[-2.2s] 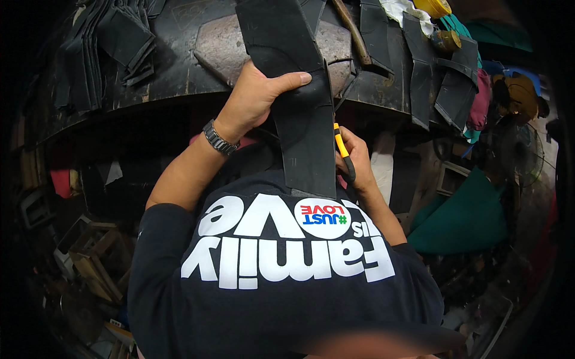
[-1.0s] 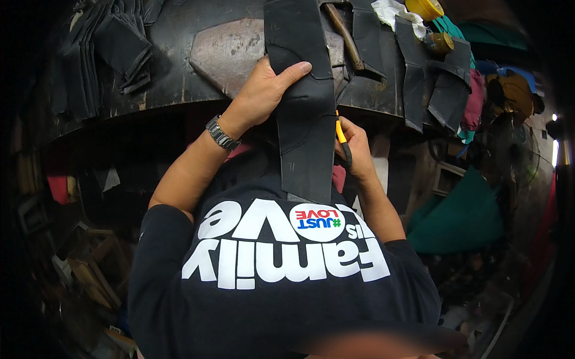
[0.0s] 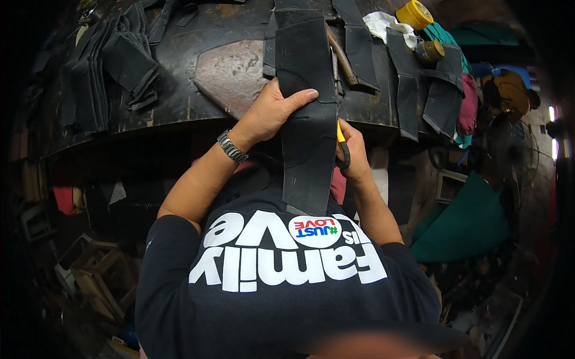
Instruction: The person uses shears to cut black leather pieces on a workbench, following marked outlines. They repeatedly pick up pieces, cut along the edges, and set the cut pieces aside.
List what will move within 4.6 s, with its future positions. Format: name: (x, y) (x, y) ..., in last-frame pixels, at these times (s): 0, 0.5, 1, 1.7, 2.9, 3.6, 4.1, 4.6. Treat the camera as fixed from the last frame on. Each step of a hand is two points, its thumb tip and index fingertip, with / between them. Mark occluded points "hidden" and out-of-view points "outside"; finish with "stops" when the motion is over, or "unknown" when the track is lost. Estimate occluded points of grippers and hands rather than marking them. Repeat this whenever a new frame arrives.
yellow-handled shears: (340, 127) (348, 128) (354, 126) (397, 88) (404, 100) (402, 102) (403, 65) (408, 67)
black stitched leather panel: (308, 112) (319, 120) (325, 129) (327, 120) (371, 19) (376, 44) (279, 34) (261, 93)
left hand: (312, 94)/(316, 86) (326, 107)/(330, 100) (333, 119)/(335, 113) (327, 120)/(329, 90) outside (369, 11)/(363, 12) outside (234, 70)/(246, 61)
right hand: (320, 132)/(325, 130) (327, 128)/(332, 121) (330, 122)/(338, 117) (373, 93)/(380, 100) (381, 96)/(389, 107) (380, 98)/(390, 106) (389, 77)/(416, 80) (392, 79)/(417, 83)

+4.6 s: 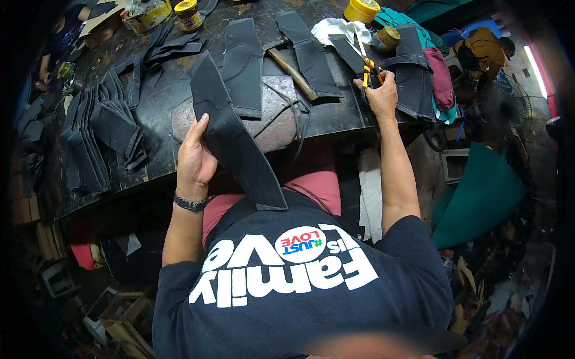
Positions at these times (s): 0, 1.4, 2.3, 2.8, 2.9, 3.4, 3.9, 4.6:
yellow-handled shears: (367, 63) (342, 84) (363, 45) (329, 26) (348, 29) (394, 48) (363, 89) (373, 77)
black stitched leather panel: (231, 133) (275, 72) (240, 126) (197, 152) (203, 144) (236, 122) (315, 104) (329, 101)
black stitched leather panel: (352, 59) (316, 84) (307, 82) (278, 76) (300, 75) (367, 84) stops
black stitched leather panel: (243, 65) (243, 65) (243, 65) (243, 65) (243, 65) (243, 65) (243, 65) (211, 78)
left hand: (202, 118)/(211, 108) (302, 90)/(309, 87) (228, 128)/(233, 114) (173, 148)/(178, 135) (179, 142)/(184, 129) (213, 108)/(223, 99) (252, 87)/(244, 73) (219, 105)/(212, 88)
right hand: (355, 80)/(381, 75) (318, 108)/(343, 86) (332, 59)/(342, 55) (298, 48)/(304, 42) (320, 55)/(325, 44) (382, 63)/(397, 59) (329, 120)/(341, 87) (345, 104)/(354, 85)

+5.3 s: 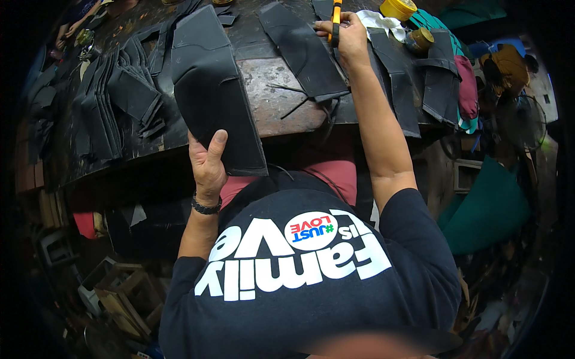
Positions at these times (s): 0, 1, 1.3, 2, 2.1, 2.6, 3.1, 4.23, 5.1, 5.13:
yellow-handled shears: (337, 11) (327, 123) (319, 142) (317, 143) (317, 144) (316, 143) (310, 139) (314, 149) (322, 163) (322, 163)
black stitched leather panel: (211, 88) (253, 72) (250, 62) (242, 69) (241, 70) (241, 71) (250, 74) (253, 92) stops
left hand: (222, 135)/(204, 108) (276, 111)/(252, 74) (282, 98)/(254, 64) (277, 98)/(244, 68) (277, 99)/(243, 67) (276, 100)/(243, 70) (280, 113)/(249, 79) (273, 120)/(269, 105) (275, 125)/(265, 99) (274, 125)/(265, 100)
right hand: (316, 23)/(330, 17) (313, 152)/(320, 152) (311, 174)/(321, 161) (307, 176)/(320, 167) (308, 175)/(319, 168) (304, 171)/(319, 171) (299, 166)/(318, 167) (301, 172)/(308, 168) (300, 172)/(303, 165) (300, 173)/(302, 165)

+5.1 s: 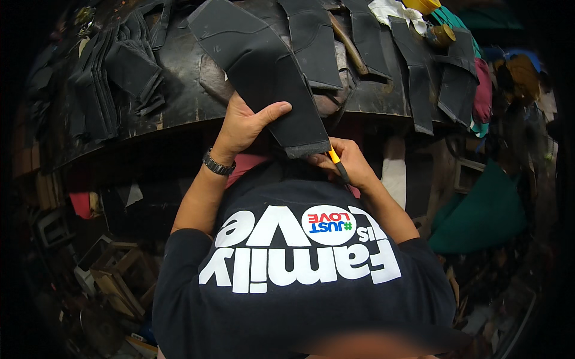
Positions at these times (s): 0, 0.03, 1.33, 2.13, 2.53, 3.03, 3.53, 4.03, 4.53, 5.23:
yellow-handled shears: (332, 152) (331, 152) (326, 138) (328, 138) (328, 138) (329, 139) (328, 141) (329, 134) (329, 131) (324, 132)
black stitched leather panel: (263, 74) (263, 74) (272, 74) (275, 83) (276, 83) (278, 84) (271, 84) (285, 96) (288, 99) (279, 102)
left hand: (286, 107)/(277, 79) (285, 108)/(276, 79) (291, 118)/(288, 92) (294, 120)/(292, 97) (293, 122)/(292, 97) (295, 124)/(294, 98) (283, 104)/(276, 81) (292, 119)/(289, 92) (299, 124)/(297, 101) (275, 85)/(275, 67)

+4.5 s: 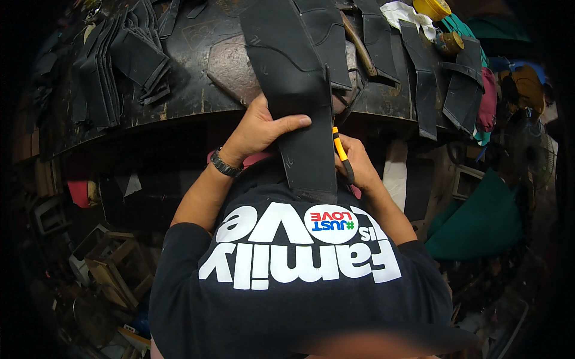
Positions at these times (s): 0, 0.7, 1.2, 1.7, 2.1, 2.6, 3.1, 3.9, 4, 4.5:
yellow-handled shears: (335, 130) (329, 131) (331, 133) (331, 136) (348, 119) (349, 118) (352, 116) (360, 116) (359, 119) (365, 120)
black stitched leather panel: (296, 96) (287, 99) (286, 99) (292, 101) (314, 96) (315, 95) (318, 92) (329, 105) (329, 107) (335, 115)
left hand: (306, 122)/(306, 98) (285, 81)/(286, 63) (289, 85)/(289, 66) (292, 84)/(293, 70) (316, 81)/(321, 64) (319, 78)/(323, 63) (320, 72)/(327, 60) (334, 90)/(340, 79) (334, 91)/(339, 80) (342, 101)/(347, 92)
right hand: (318, 151)/(319, 146) (315, 155)/(315, 151) (317, 155)/(319, 154) (317, 157)/(317, 150) (328, 138)/(325, 127) (328, 137)/(327, 130) (328, 135)/(329, 119) (338, 129)/(336, 120) (337, 129)/(335, 121) (339, 126)/(341, 114)

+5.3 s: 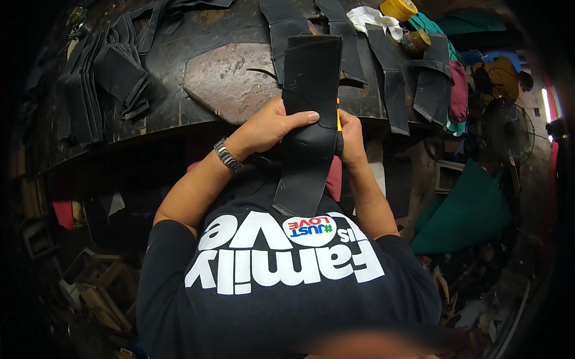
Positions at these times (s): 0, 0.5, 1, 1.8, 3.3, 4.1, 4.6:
yellow-handled shears: (339, 115) (366, 87) (379, 66) (381, 67) (374, 59) stops
black stitched leather panel: (282, 27) (282, 27) (282, 27) (282, 27) (282, 27) (290, 41) (260, 29)
black stitched leather panel: (310, 127) (279, 93) (263, 94) (230, 106) (284, 87) (340, 59) (328, 107)
left hand: (314, 118)/(320, 111) (268, 63)/(277, 65) (245, 63)/(264, 65) (236, 76)/(236, 76) (270, 78)/(280, 71) (282, 31)/(263, 7) outside
right hand: (315, 126)/(316, 112) (345, 109)/(358, 111) (380, 88)/(386, 83) (382, 88)/(386, 89) (350, 87)/(364, 70) (361, 55)/(360, 40) (344, 114)/(337, 97)

